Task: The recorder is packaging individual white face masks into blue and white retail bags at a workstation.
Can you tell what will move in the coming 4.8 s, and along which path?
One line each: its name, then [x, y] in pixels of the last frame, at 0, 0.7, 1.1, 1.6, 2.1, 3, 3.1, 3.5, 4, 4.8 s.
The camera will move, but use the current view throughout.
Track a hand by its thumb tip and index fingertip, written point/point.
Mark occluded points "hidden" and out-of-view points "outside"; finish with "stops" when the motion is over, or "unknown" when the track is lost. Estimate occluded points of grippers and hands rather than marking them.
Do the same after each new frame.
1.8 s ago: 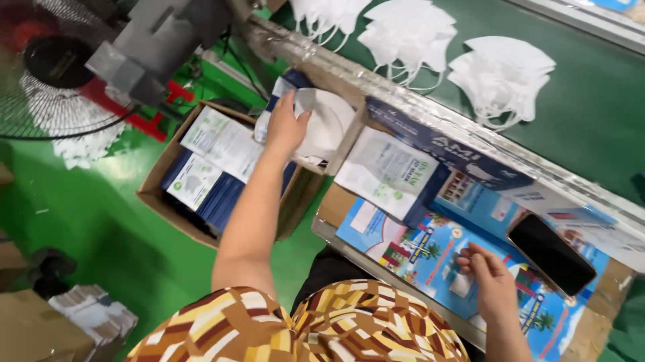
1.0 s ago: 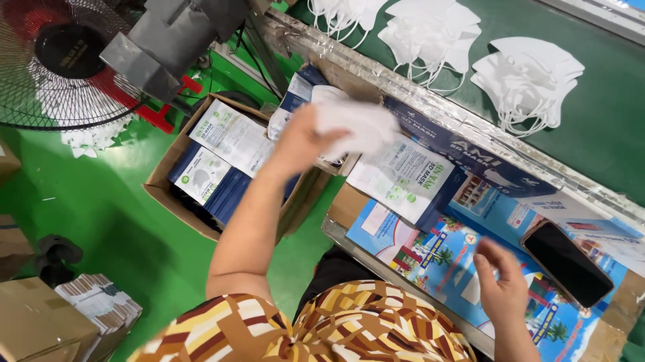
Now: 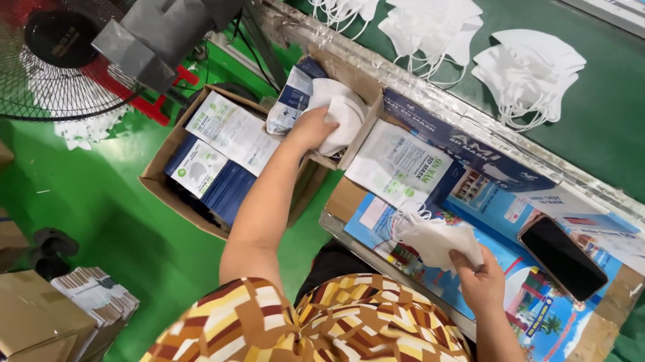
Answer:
stack of white face masks: [437, 241] [449, 237] [445, 237] [445, 241] [472, 236] [462, 247] [466, 242] [523, 253] [454, 236] hidden
blue and white retail bag: [405, 169] [405, 169] [405, 169] [405, 169] [405, 169] [405, 169] [405, 169] [401, 171] [452, 191] [452, 237]
left hand: [338, 127]/[326, 112] [350, 99]/[348, 86] [333, 119]/[326, 109] [323, 85]/[314, 74] [443, 237]/[476, 194] [448, 255]/[483, 224] [438, 238]/[469, 213] [425, 207]/[428, 199] [456, 239]/[458, 226] [466, 204]/[456, 206]
right hand: [454, 254]/[460, 247] [465, 250]/[465, 240] [464, 252]/[465, 241] [464, 252]/[475, 235] [473, 256]/[481, 246] [436, 251]/[444, 235] [453, 255]/[461, 244] [501, 262]/[509, 260] [457, 245]/[457, 236] [460, 264]/[471, 235]

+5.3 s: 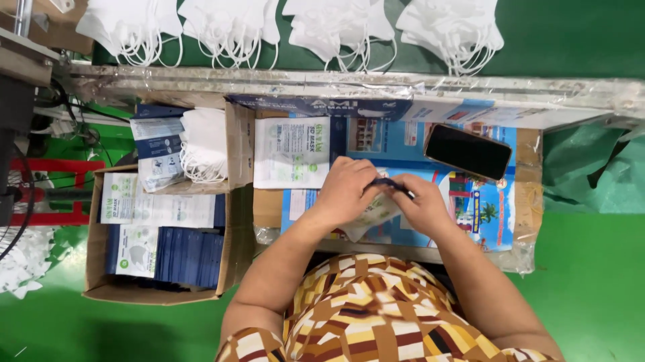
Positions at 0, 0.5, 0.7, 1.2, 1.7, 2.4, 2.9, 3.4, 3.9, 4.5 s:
stack of white face masks: [450, 26] [450, 26] [438, 11] [415, 156] [386, 186] [381, 186] [402, 181] hidden hidden hidden
blue and white retail bag: [375, 206] [571, 64] [622, 25] hidden hidden hidden hidden hidden hidden hidden
blue and white retail bag: [298, 152] [298, 152] [298, 152] [298, 152] [298, 152] [300, 152] [344, 168] [363, 202] [375, 213] [590, 70]
left hand: [379, 188]/[375, 183] [429, 83]/[418, 39] [448, 57]/[441, 6] [379, 165]/[380, 136] [375, 204]/[386, 164] [333, 154]/[327, 156] [382, 191]/[377, 188] [365, 167]/[360, 167] [386, 194]/[383, 189] [451, 70]/[438, 21]
right hand: [392, 192]/[386, 183] [513, 158]/[505, 145] [459, 174]/[452, 159] [420, 172]/[433, 144] [382, 196]/[380, 181] [397, 203]/[387, 189] [389, 189]/[388, 183] [389, 220]/[378, 190] [393, 195]/[391, 190] [473, 164]/[465, 145]

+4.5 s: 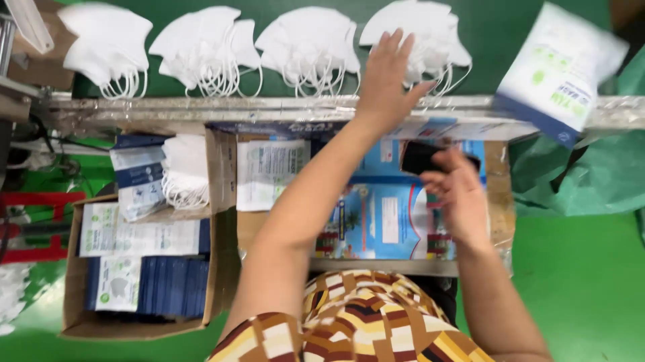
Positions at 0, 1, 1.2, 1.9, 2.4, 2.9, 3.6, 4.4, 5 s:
stack of white face masks: [421, 40] [366, 186] [369, 195] [378, 183] [377, 189] hidden hidden hidden hidden
stack of white face masks: [307, 45] [307, 45] [307, 45] [307, 45] [307, 45] [307, 45] [307, 45] [307, 45] [408, 157]
blue and white retail bag: [559, 74] [570, 46] [570, 46] [570, 46] hidden hidden hidden hidden hidden
blue and white retail bag: [274, 173] [274, 173] [274, 173] [278, 167] [319, 176] [352, 220] [346, 216] [596, 41] hidden
left hand: [429, 79]/[414, 34] [357, 211]/[361, 157] [359, 203]/[376, 165] [327, 177]/[322, 164] [353, 193]/[346, 191] [372, 197]/[373, 196] [353, 180]/[350, 178] [440, 79]/[417, 23] [368, 177]/[374, 156]
right hand: [457, 168]/[448, 150] [366, 210]/[383, 168] [360, 212]/[368, 185] [387, 196]/[389, 175] [377, 183]/[384, 177] [379, 226]/[376, 217] [395, 210]/[392, 202] [459, 170]/[456, 150] [415, 174]/[419, 150]

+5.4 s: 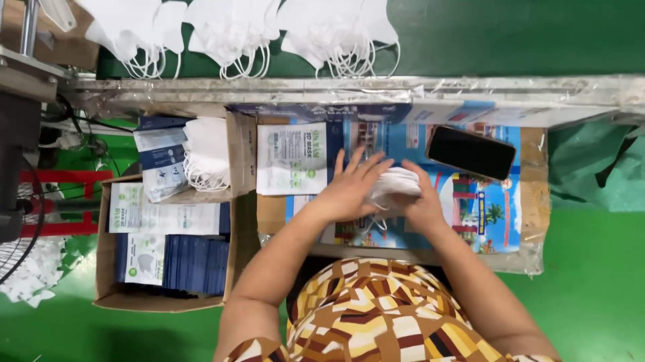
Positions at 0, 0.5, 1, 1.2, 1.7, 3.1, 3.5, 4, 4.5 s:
stack of white face masks: [395, 185] [385, 190] [537, 258] [418, 174] [363, 192] hidden hidden hidden hidden
blue and white retail bag: [298, 159] [298, 159] [297, 160] [307, 161] [337, 161] [364, 221] [365, 211] [372, 219] [425, 142]
left hand: [376, 214]/[389, 162] [368, 196]/[387, 151] [338, 174]/[326, 163] [339, 176]/[337, 159] [355, 178]/[351, 179] [379, 193]/[368, 184] [372, 187]/[365, 183] [380, 193]/[376, 185] [373, 122]/[370, 102]
right hand: [387, 198]/[407, 164] [382, 211]/[396, 168] [425, 191]/[423, 187] [423, 180]/[426, 173] [374, 198]/[374, 186] [385, 189]/[381, 180] [396, 198]/[390, 188] [397, 196]/[393, 190] [474, 169]/[467, 174]

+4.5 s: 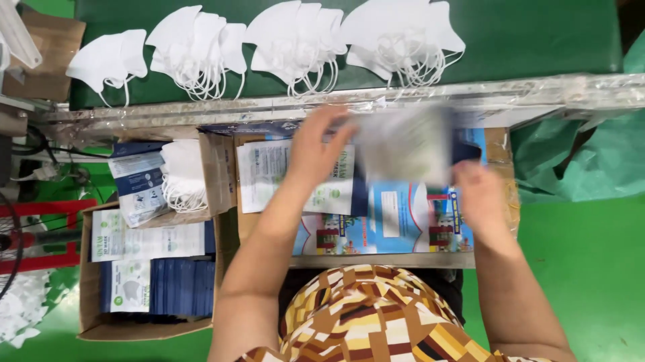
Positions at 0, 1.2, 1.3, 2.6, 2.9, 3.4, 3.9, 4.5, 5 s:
stack of white face masks: [403, 38] [374, 190] [375, 195] [383, 200] [360, 215] [383, 188] hidden hidden hidden
blue and white retail bag: [331, 181] [331, 181] [331, 181] [321, 181] [329, 181] [330, 197] [348, 226] [355, 235] [502, 62]
left hand: [352, 131]/[348, 112] [354, 210]/[366, 156] [362, 205]/[373, 154] [359, 177]/[352, 180] [365, 195]/[357, 192] [370, 197]/[366, 193] [382, 207]/[374, 204] [365, 208]/[364, 202] [377, 69]/[355, 32]
right hand: [456, 170]/[449, 175] [380, 209]/[399, 173] [376, 211]/[388, 178] [400, 215]/[390, 201] [377, 204]/[379, 190] [381, 205]/[374, 198] [371, 232]/[363, 224] [383, 211]/[381, 206] [481, 145]/[465, 133]

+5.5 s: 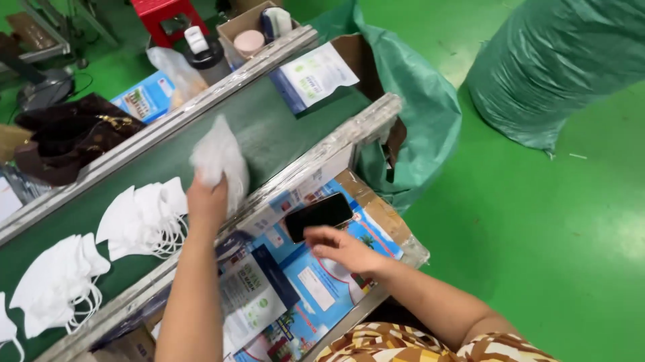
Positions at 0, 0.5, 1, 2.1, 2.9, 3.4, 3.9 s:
stack of white face masks: [220, 163] [259, 312] [254, 319] [275, 285] [274, 321] [287, 295] hidden
blue and white retail bag: [256, 294] [256, 294] [256, 294] [232, 303] [239, 303] [267, 320] [288, 333]
left hand: [225, 177]/[216, 159] [288, 330]/[253, 288] [286, 310]/[273, 280] [274, 291]/[270, 283] [283, 313]/[267, 303] [267, 307]/[262, 300] [276, 307]/[271, 305]
right hand: [315, 249]/[304, 240] [304, 310]/[287, 267] [295, 302]/[288, 271] [311, 290]/[291, 279] [280, 317]/[279, 300] [290, 314]/[282, 306] [295, 326]/[294, 324]

